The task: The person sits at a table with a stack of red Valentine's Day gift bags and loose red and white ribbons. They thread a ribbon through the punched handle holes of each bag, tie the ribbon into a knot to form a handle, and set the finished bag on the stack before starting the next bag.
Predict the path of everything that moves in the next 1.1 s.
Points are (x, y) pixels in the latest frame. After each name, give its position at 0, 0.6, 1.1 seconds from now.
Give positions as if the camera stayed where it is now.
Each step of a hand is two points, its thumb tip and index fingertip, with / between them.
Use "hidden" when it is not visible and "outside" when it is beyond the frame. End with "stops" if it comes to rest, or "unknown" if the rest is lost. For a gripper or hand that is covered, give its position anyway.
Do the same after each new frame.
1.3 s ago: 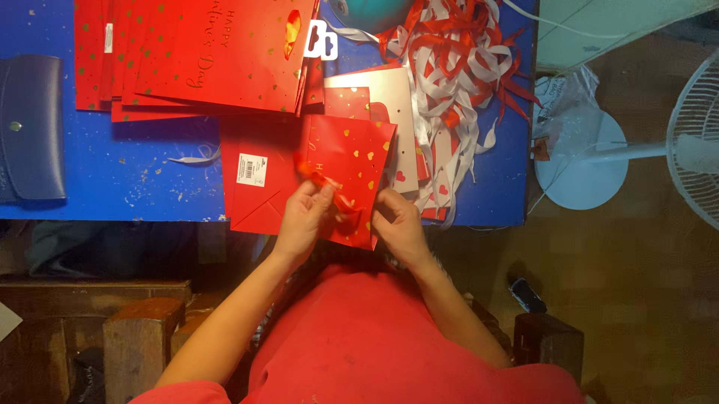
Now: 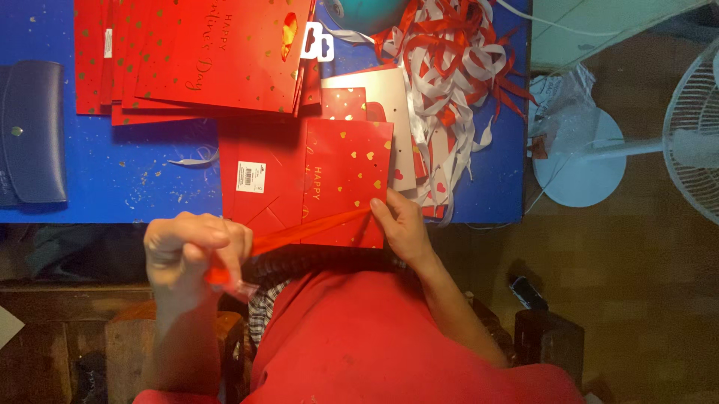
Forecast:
red ribbon: (281, 238) (344, 232) (353, 227)
left hand: (191, 257)/(219, 247) (350, 184)/(355, 174) (355, 182)/(359, 174)
right hand: (375, 201)/(367, 191) (369, 211)/(364, 199) (367, 211)/(385, 164)

